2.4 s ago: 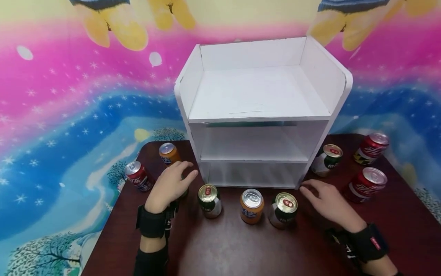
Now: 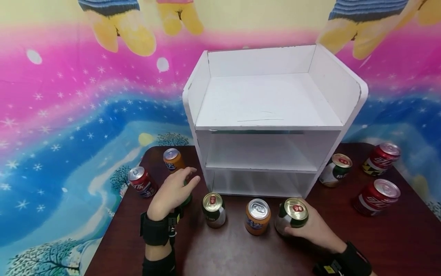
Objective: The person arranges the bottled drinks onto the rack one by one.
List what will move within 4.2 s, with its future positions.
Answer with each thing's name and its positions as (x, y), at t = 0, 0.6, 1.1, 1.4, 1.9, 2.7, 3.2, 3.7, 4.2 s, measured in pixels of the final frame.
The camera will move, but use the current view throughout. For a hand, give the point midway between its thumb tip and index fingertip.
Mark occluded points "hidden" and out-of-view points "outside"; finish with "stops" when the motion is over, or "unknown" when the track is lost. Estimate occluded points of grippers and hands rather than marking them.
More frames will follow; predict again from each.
green and gold kvass can: (291, 216) (315, 198) (313, 161) (313, 136) (309, 105) (292, 94) (288, 92) (275, 92) (261, 92)
right hand: (287, 214) (309, 191) (304, 156) (303, 129) (302, 93) (290, 79) (282, 86) (269, 90) (253, 93)

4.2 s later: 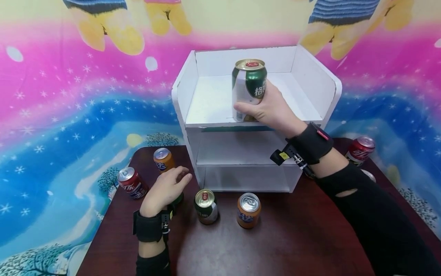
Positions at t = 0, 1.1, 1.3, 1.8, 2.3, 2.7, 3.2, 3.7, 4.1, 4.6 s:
green and gold kvass can: (249, 90) (222, 90) (216, 90) (210, 89) (204, 89) (198, 89) stops
right hand: (242, 91) (215, 94) (211, 94) (204, 94) (199, 93) (193, 92) (190, 92) (193, 97) stops

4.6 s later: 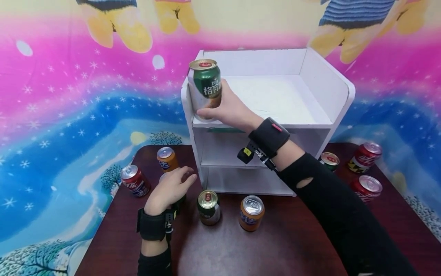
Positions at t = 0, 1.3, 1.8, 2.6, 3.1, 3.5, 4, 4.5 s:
right hand: (204, 96) (207, 94) (205, 96) (204, 97) (203, 97) (213, 97) (252, 115) (285, 148)

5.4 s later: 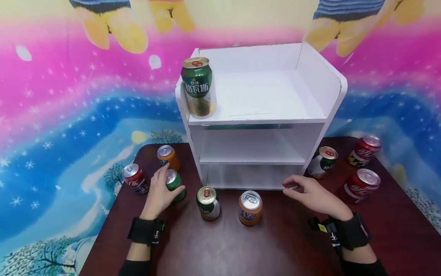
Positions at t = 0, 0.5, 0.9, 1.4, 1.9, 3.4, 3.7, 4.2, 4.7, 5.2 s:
green Sprite can: (174, 186) (174, 186) (172, 183) (173, 186) (174, 187) (165, 175) (177, 164) (228, 129) (251, 99) (249, 90)
left hand: (178, 175) (173, 172) (173, 178) (175, 179) (178, 182) (176, 162) (192, 145) (239, 110) (261, 82) (257, 72)
right hand: (286, 188) (288, 189) (289, 189) (291, 190) (291, 191) (290, 193) (291, 193) stops

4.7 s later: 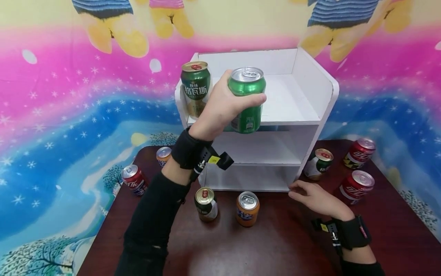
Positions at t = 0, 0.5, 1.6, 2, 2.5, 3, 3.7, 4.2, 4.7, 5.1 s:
green Sprite can: (246, 100) (245, 92) (245, 89) stops
left hand: (257, 85) (254, 76) (247, 90) stops

